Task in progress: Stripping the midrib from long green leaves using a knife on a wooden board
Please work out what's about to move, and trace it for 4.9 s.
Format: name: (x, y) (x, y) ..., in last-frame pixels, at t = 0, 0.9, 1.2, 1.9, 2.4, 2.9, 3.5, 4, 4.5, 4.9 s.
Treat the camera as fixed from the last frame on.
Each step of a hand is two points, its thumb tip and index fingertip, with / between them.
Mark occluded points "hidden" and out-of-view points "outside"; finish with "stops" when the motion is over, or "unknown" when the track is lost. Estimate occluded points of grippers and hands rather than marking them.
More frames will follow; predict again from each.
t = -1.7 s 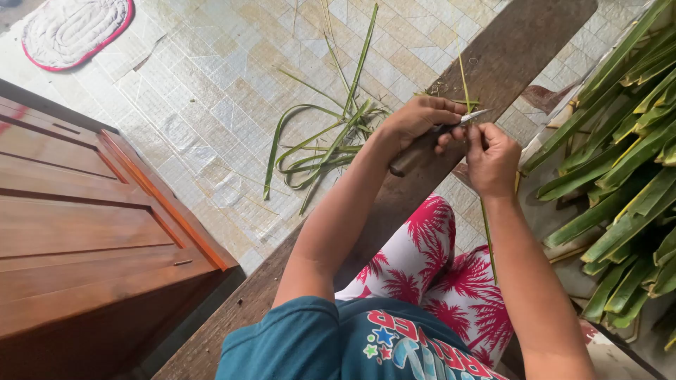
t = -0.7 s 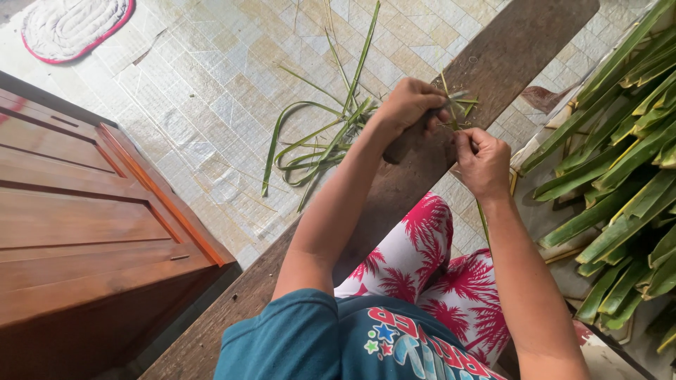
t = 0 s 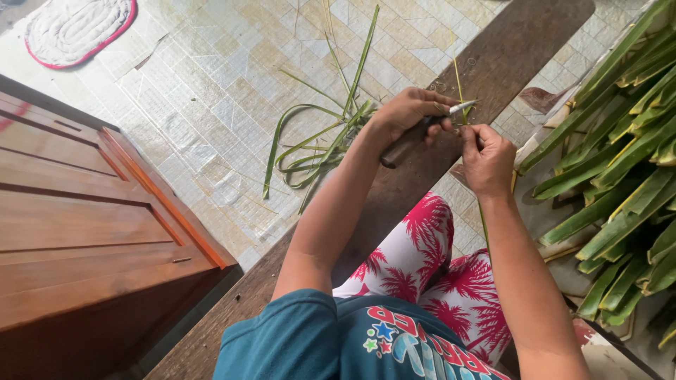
small knife with dark wooden handle: (426, 126) (424, 126) (413, 110) (409, 99) (432, 131) (429, 129) (417, 117) (426, 131) (419, 124) (445, 137)
left hand: (445, 109)/(451, 104) (444, 105)/(448, 103) (427, 86)/(438, 84) (420, 75)/(425, 67) (453, 113)/(459, 110) (448, 111)/(453, 109) (439, 97)/(441, 89) (447, 111)/(451, 106) (438, 102)/(441, 99) (465, 120)/(469, 116)
right hand: (466, 130)/(460, 135) (461, 133)/(454, 139) (457, 135)/(454, 142) (463, 131)/(456, 144) (474, 124)/(463, 135) (466, 127)/(458, 139) (463, 130)/(457, 137) (458, 133)/(461, 138) (461, 150)/(462, 152) (471, 138)/(467, 142)

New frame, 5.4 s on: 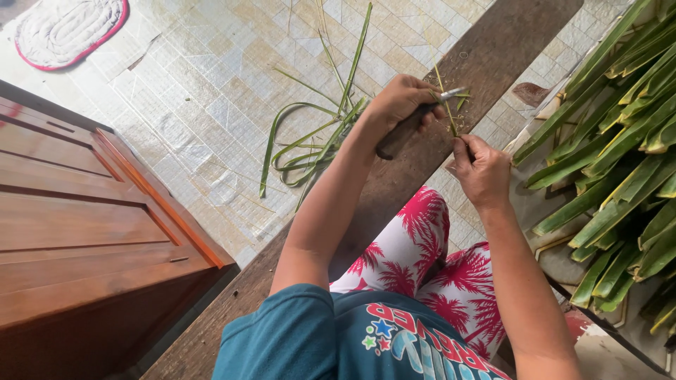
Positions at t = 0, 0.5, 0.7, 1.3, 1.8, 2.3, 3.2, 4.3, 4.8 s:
small knife with dark wooden handle: (418, 115) (405, 104) (431, 127) (419, 116) (429, 127) (438, 134) (420, 118) (414, 118) (421, 119)
left hand: (438, 96)/(442, 96) (424, 73)/(434, 67) (451, 111)/(459, 107) (435, 95)/(441, 89) (450, 110)/(459, 104) (457, 119)/(464, 113) (435, 100)/(439, 97) (432, 99)/(436, 98) (438, 98)/(442, 95)
right hand: (456, 140)/(454, 146) (461, 138)/(457, 140) (472, 131)/(461, 142) (464, 134)/(454, 148) (473, 131)/(459, 140) stops

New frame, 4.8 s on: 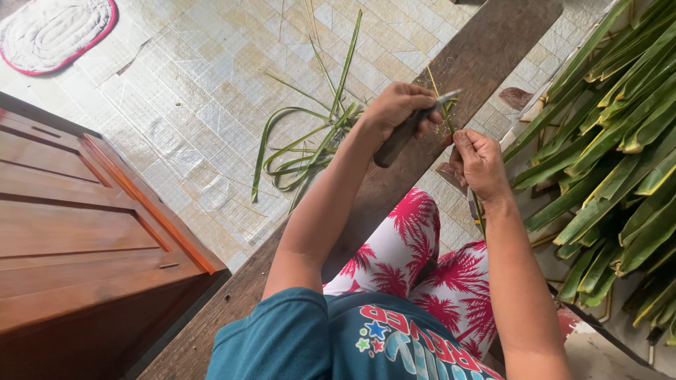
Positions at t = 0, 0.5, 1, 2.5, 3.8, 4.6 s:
small knife with dark wooden handle: (414, 120) (413, 120) (422, 127) (426, 136) (422, 126) (422, 129)
left hand: (430, 100)/(434, 97) (430, 100)/(432, 99) (440, 109)/(443, 103) (442, 117)/(447, 112) (434, 108)/(437, 102) (436, 114)/(441, 108)
right hand: (460, 131)/(447, 144) (460, 133)/(447, 147) (461, 131)/(451, 137) (455, 130)/(446, 135) stops

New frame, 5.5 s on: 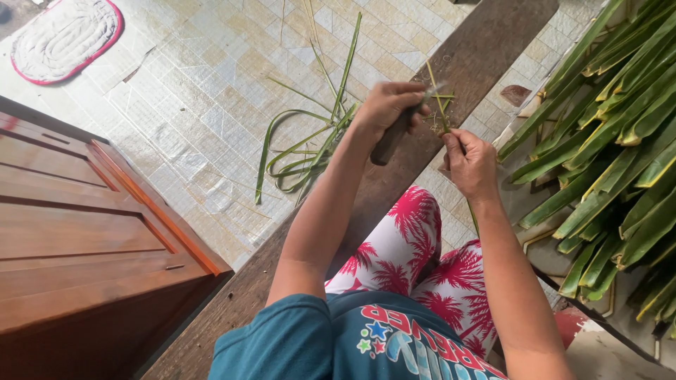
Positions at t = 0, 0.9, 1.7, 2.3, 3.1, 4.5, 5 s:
small knife with dark wooden handle: (407, 116) (411, 127) (415, 131) (417, 130) (415, 129) (405, 108) (417, 124)
left hand: (418, 94)/(420, 86) (424, 106)/(427, 101) (429, 116)/(436, 108) (432, 116)/(437, 109) (429, 112)/(434, 106) (415, 88)/(420, 79) (431, 107)/(439, 97)
right hand: (446, 137)/(439, 138) (440, 138)/(434, 139) (453, 133)/(442, 141) (451, 133)/(442, 141) (447, 136)/(441, 137) (459, 133)/(446, 141) (465, 132)/(449, 140)

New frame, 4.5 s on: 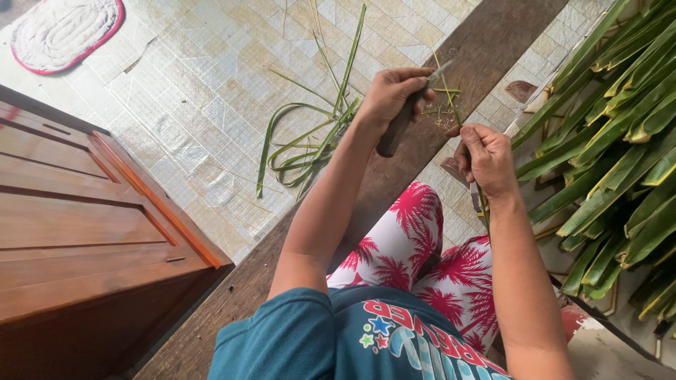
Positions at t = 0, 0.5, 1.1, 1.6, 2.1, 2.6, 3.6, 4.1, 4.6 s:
small knife with dark wooden handle: (412, 100) (423, 118) (426, 122) (425, 120) (411, 113) (413, 110) (427, 127) (423, 127) (414, 125)
left hand: (423, 80)/(428, 71) (438, 100)/(447, 90) (441, 106)/(451, 96) (442, 104)/(453, 93) (427, 88)/(436, 77) (427, 90)/(436, 80) (442, 110)/(450, 101) (438, 112)/(443, 106) (432, 107)/(437, 97)
right hand: (466, 127)/(453, 135) (472, 126)/(456, 134) (474, 127)/(458, 134) (473, 124)/(458, 131) (468, 126)/(454, 133) (466, 128)/(453, 136) (455, 129)/(453, 125) stops

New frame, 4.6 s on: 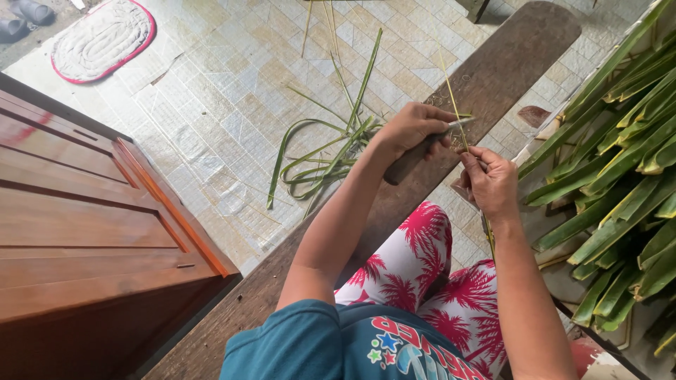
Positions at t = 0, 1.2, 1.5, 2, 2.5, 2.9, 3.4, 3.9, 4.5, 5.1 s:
small knife with dark wooden handle: (427, 145) (432, 147) (423, 138) (426, 141) (436, 143) (438, 143) (441, 144) (444, 145) (439, 144) (407, 130)
thin green leaf strip with midrib: (473, 172) (472, 173) (465, 172) (473, 171) (473, 169) (473, 167) (473, 167) (472, 166) (470, 164) (448, 138)
left hand: (445, 128)/(450, 119) (448, 131)/(454, 125) (435, 118)/(438, 113) (445, 120)/(449, 112) (453, 125)/(459, 116) (452, 128)/(457, 123) (457, 130)/(461, 123) (458, 131)/(463, 127) (452, 127)/(457, 122) (421, 109)/(425, 103)
right hand: (465, 154)/(460, 151) (462, 157)/(460, 151) (457, 157)/(454, 152) (468, 151)/(459, 150) (466, 149)/(457, 148) (468, 149)/(460, 148) (468, 149)/(461, 147) (466, 146)/(461, 147) (465, 149)/(458, 145) (441, 129)/(437, 124)

